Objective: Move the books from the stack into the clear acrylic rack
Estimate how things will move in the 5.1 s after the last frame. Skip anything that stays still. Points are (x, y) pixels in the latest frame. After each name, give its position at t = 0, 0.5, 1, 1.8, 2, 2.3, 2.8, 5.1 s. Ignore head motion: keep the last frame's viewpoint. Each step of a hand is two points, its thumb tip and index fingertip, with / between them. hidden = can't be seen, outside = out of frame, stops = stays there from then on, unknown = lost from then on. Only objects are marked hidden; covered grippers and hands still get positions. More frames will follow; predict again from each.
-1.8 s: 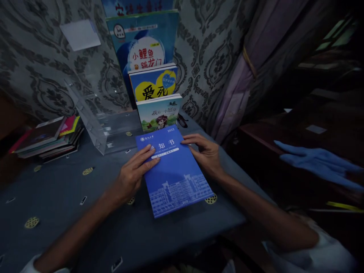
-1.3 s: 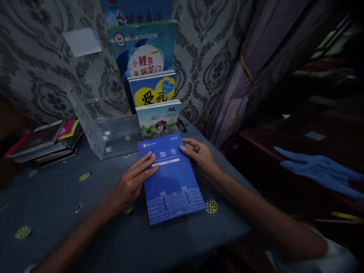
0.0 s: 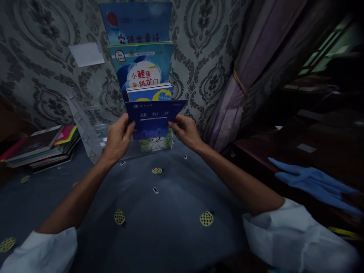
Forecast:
blue booklet with white Chinese title: (154, 121) (155, 140) (156, 136) (161, 134) stops
paperback with blue illustrated front and dark brown back: (34, 143) (34, 143) (34, 143) (34, 143) (34, 143) (32, 142) (33, 144) (96, 216)
left hand: (135, 121)/(139, 121) (138, 137)/(139, 140) (139, 138)/(136, 138) (132, 144)/(130, 137) (104, 143)/(105, 136) (53, 148)/(41, 139) (44, 150)/(45, 145) (99, 193)/(93, 181)

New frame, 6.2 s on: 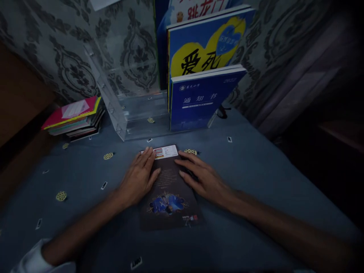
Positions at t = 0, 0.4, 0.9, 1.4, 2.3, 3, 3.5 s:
left hand: (159, 169)/(158, 152) (174, 162)/(178, 148) (171, 160)/(177, 148) (168, 165)/(173, 151) (192, 245)/(207, 223) (140, 156)/(151, 149) (140, 158)/(152, 150)
right hand: (181, 172)/(171, 161) (181, 172)/(172, 161) (178, 165)/(170, 151) (180, 153)/(170, 143) (177, 161)/(170, 148) (151, 170)/(143, 164) (145, 215)/(135, 212)

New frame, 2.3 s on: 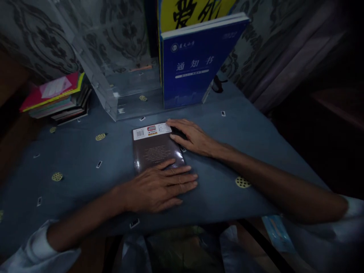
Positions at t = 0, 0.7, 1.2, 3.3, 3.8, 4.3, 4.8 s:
paperback with blue illustrated front and dark brown back: (158, 155) (158, 155) (158, 155) (163, 153) (163, 125) (165, 148) (168, 147)
left hand: (183, 204)/(197, 187) (133, 135)/(144, 128) (134, 137)/(145, 129) (153, 164)/(161, 153) (147, 155)/(142, 127) (145, 150)/(153, 140) (145, 140)/(147, 129)
right hand: (170, 136)/(163, 124) (144, 147)/(137, 142) (141, 186)/(131, 184) unknown

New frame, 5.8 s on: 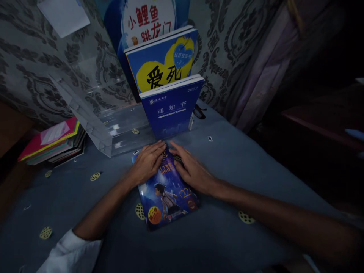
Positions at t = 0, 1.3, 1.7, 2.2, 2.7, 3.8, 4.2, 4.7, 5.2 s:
left hand: (162, 155)/(168, 146) (185, 217)/(203, 210) (147, 175)/(153, 166) (139, 180)/(143, 174) (148, 235)/(158, 225) (148, 245)/(160, 236) (146, 228)/(153, 219) (138, 166)/(143, 164) (138, 168)/(143, 163)
right hand: (174, 161)/(168, 140) (176, 156)/(168, 145) (173, 162)/(163, 154) (168, 168)/(160, 160) (168, 169)/(158, 160) (178, 252)/(170, 214) (186, 245)/(175, 215) (188, 240)/(173, 210) (145, 176)/(141, 159)

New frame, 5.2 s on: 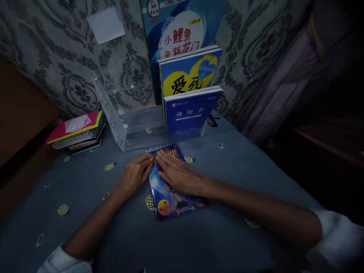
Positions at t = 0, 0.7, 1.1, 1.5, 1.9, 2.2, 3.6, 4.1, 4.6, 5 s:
paperback with blue illustrated front and dark brown back: (175, 181) (175, 181) (175, 181) (175, 181) (175, 181) (175, 181) (170, 177) (173, 183) (177, 194) (177, 194)
left hand: (152, 163)/(156, 160) (155, 168)/(159, 157) (170, 196)/(179, 181) (176, 217)/(189, 202) (176, 218)/(188, 203) (163, 198)/(168, 179) (155, 169)/(153, 155) (149, 183)/(158, 179) (146, 199)/(165, 192) (148, 177)/(157, 165)
right hand: (157, 172)/(154, 156) (166, 163)/(165, 148) (168, 162)/(165, 149) (168, 163)/(167, 150) (181, 184)/(174, 166) (188, 194)/(184, 171) (187, 180)/(176, 164) (194, 170)/(181, 170) (198, 182)/(181, 180) (163, 188)/(153, 175)

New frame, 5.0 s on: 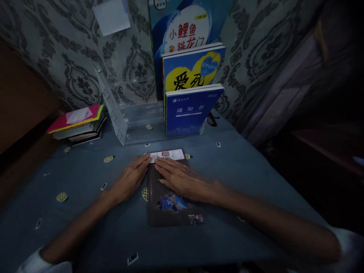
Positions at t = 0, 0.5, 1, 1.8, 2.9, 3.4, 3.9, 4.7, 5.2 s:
left hand: (145, 170)/(155, 159) (150, 166)/(158, 158) (159, 164)/(167, 156) (175, 160)/(181, 152) (180, 171)/(189, 164) (183, 183)/(193, 175) (185, 197)/(197, 188) (188, 228)/(205, 215) (176, 257)/(193, 231)
right hand: (159, 181)/(150, 168) (156, 175)/(151, 157) (165, 170)/(161, 154) (181, 164)/(174, 149) (188, 183)/(180, 165) (192, 199)/(183, 176) (198, 217)/(187, 191) (209, 255)/(196, 219) (201, 252)/(188, 231)

